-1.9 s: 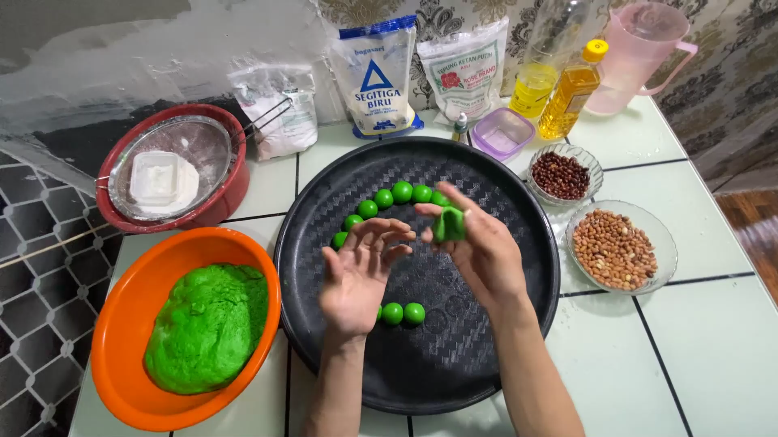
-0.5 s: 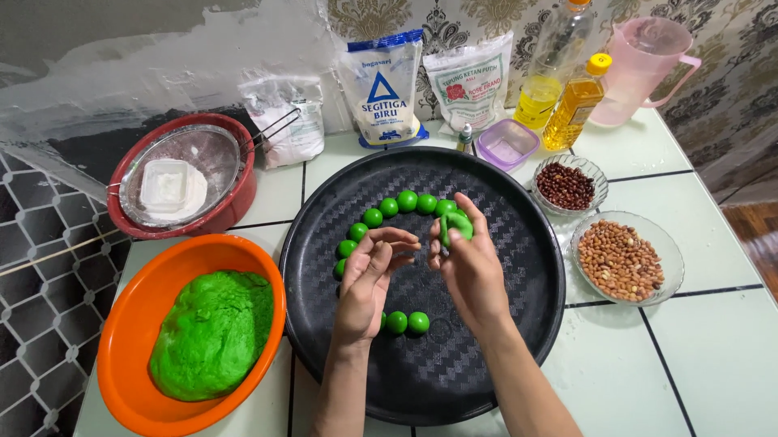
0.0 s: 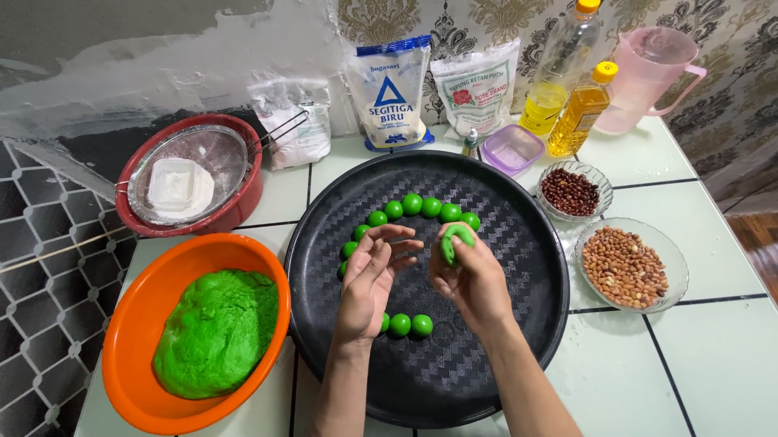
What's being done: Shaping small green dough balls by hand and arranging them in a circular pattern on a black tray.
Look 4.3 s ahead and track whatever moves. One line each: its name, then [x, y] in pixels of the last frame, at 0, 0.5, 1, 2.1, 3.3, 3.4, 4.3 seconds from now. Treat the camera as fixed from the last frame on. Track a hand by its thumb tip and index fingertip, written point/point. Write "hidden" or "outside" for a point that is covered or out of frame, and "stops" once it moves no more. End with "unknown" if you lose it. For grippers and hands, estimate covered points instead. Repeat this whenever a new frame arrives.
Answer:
small piece of green dough: [455, 240] [449, 252] [447, 248] [401, 248] [393, 257] [385, 257] [399, 252]
left hand: [384, 245]/[400, 230] [387, 244]/[401, 229] [390, 244]/[401, 232] [417, 251]/[419, 220] [386, 238]/[397, 239] [376, 238]/[391, 242] [399, 243]/[415, 233]
right hand: [457, 237]/[438, 233] [448, 247]/[425, 264] [434, 247]/[447, 203] [456, 236]/[463, 197] [444, 237]/[425, 217] [435, 243]/[420, 220] [446, 236]/[431, 216]

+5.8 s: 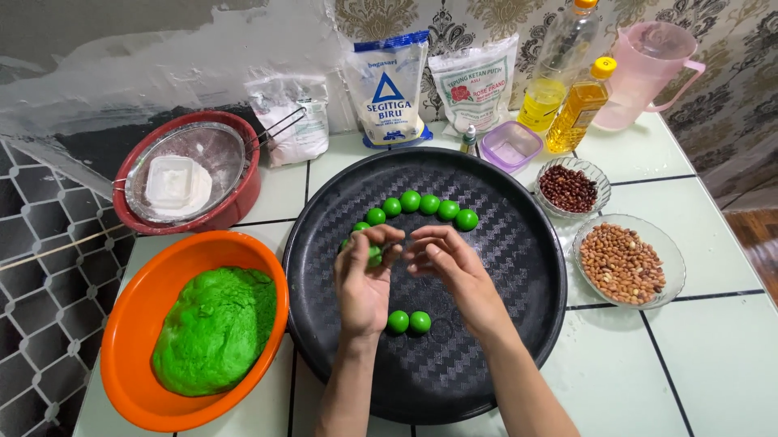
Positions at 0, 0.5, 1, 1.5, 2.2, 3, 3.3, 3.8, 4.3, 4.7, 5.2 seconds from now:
small piece of green dough: [372, 255] [390, 243] [411, 229] [446, 239] [449, 241] [384, 255] [394, 263] [401, 255] [408, 247] [414, 240] [454, 240]
left hand: [357, 237]/[382, 242] [317, 254]/[349, 296] [339, 281]/[400, 210] [396, 270]/[395, 221] [428, 265]/[408, 212] [393, 245]/[406, 240] [361, 247]/[416, 261] [322, 244]/[351, 286] [352, 233]/[376, 218] [353, 300]/[401, 209] [410, 264]/[418, 236]
right hand: [431, 245]/[410, 232] [418, 255]/[400, 239] [409, 257]/[422, 203] [436, 244]/[419, 221] [440, 244]/[442, 201] [439, 247]/[448, 207] [435, 244]/[445, 203] [430, 243]/[422, 219] [426, 244]/[412, 218] [408, 253]/[423, 203] [455, 233]/[433, 246]

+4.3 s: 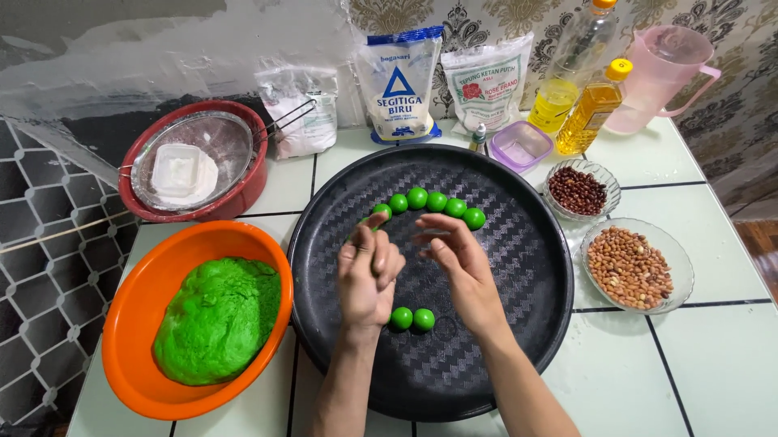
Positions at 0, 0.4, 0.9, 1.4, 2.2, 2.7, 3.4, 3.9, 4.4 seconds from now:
small piece of green dough: [421, 242] [428, 235] [467, 236] [460, 245] [467, 232] [471, 249] [392, 263] [382, 250] [362, 245]
left hand: [363, 226]/[388, 212] [368, 292]/[415, 203] [423, 259]/[431, 231] [424, 254]/[423, 223] [403, 245]/[415, 232] [433, 254]/[440, 234] [411, 257]/[424, 249] [390, 245]/[398, 223] [367, 251]/[373, 232]
right hand: [438, 240]/[424, 213] [419, 248]/[436, 198] [467, 230]/[444, 242] [446, 247]/[447, 204] [470, 219]/[447, 209] [481, 223]/[491, 186] [458, 253]/[443, 208] [460, 233]/[429, 231] [454, 232]/[424, 238]

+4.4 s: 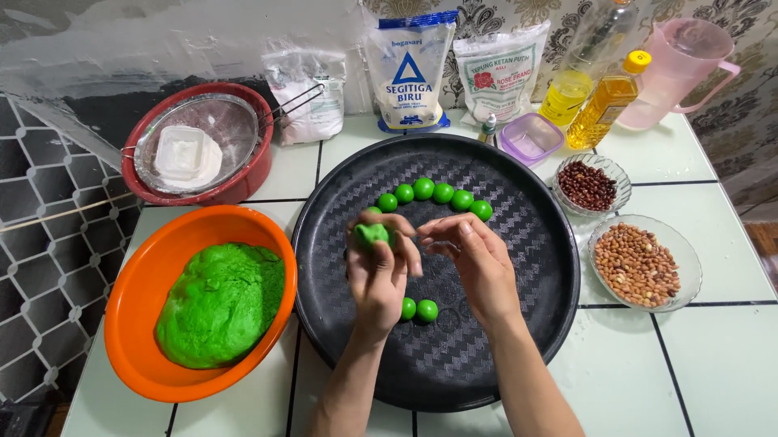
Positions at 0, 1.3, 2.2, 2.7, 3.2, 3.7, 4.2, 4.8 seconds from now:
small piece of green dough: [372, 234] [365, 248] [411, 243] [438, 240] [461, 232] [468, 227] [477, 232] [489, 224]
left hand: [377, 241]/[384, 221] [342, 235]/[381, 252] [302, 234]/[343, 282] [368, 236]/[428, 205] [372, 224]/[387, 211] [377, 223]/[394, 215] [380, 224]/[393, 216] [389, 224]/[399, 217]
right hand: [465, 224]/[435, 229] [448, 237]/[436, 226] [429, 252]/[425, 221] [435, 247]/[425, 206] [444, 260]/[435, 234] [472, 224]/[452, 200] [493, 224]/[459, 242] [516, 216]/[483, 220]

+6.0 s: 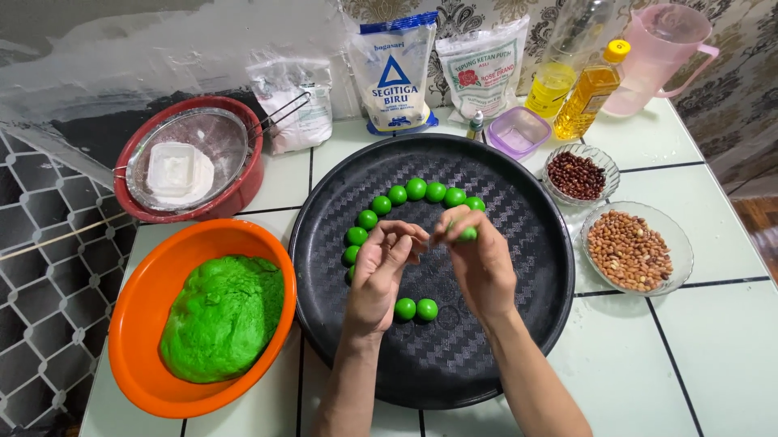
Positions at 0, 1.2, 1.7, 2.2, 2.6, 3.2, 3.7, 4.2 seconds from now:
small piece of green dough: [463, 232] [371, 242] [395, 253] [397, 250] [424, 262] [430, 305] [440, 318] [460, 259]
left hand: [406, 238]/[412, 232] [351, 236]/[385, 250] [360, 245]/[409, 273] [410, 238]/[424, 246] [418, 251]/[416, 207] [403, 271]/[417, 189] [390, 284]/[406, 183] [468, 255]/[469, 215]
right hand: [494, 235]/[452, 240] [432, 265]/[415, 228] [432, 248]/[414, 212] [432, 243]/[419, 218] [467, 225]/[440, 200] [449, 333]/[464, 256] [470, 313]/[491, 227] [494, 196]/[503, 170]

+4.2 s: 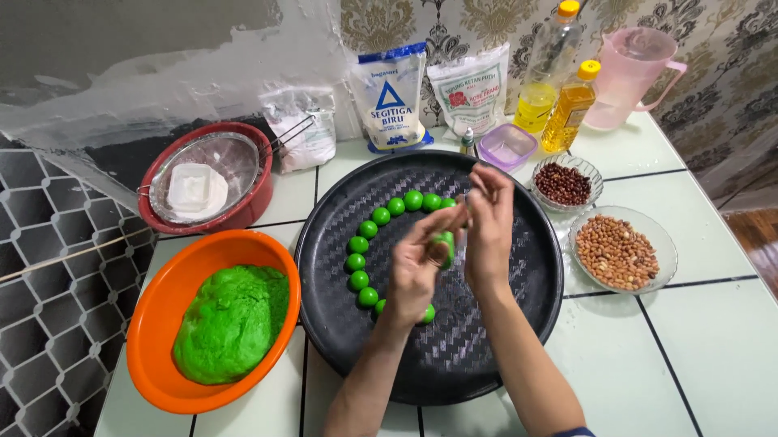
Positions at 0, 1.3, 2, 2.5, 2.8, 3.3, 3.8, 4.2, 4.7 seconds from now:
small piece of green dough: [445, 248] [417, 234] [423, 236] [424, 236] [419, 229] [423, 235] [427, 212] [406, 218] [423, 227]
left hand: [451, 242]/[453, 210] [412, 240]/[402, 208] [445, 256]/[421, 207] [430, 240]/[426, 223] [412, 227]/[409, 220] [424, 235]/[419, 223] [412, 224]/[412, 207] [402, 223]/[400, 208] [433, 235]/[421, 214]
right hand: [474, 191]/[482, 170] [425, 245]/[420, 203] [423, 247]/[423, 203] [428, 244]/[423, 203] [421, 248]/[430, 196] [435, 229]/[437, 189] [449, 210]/[458, 176] [441, 234]/[439, 199] [426, 241]/[433, 195]

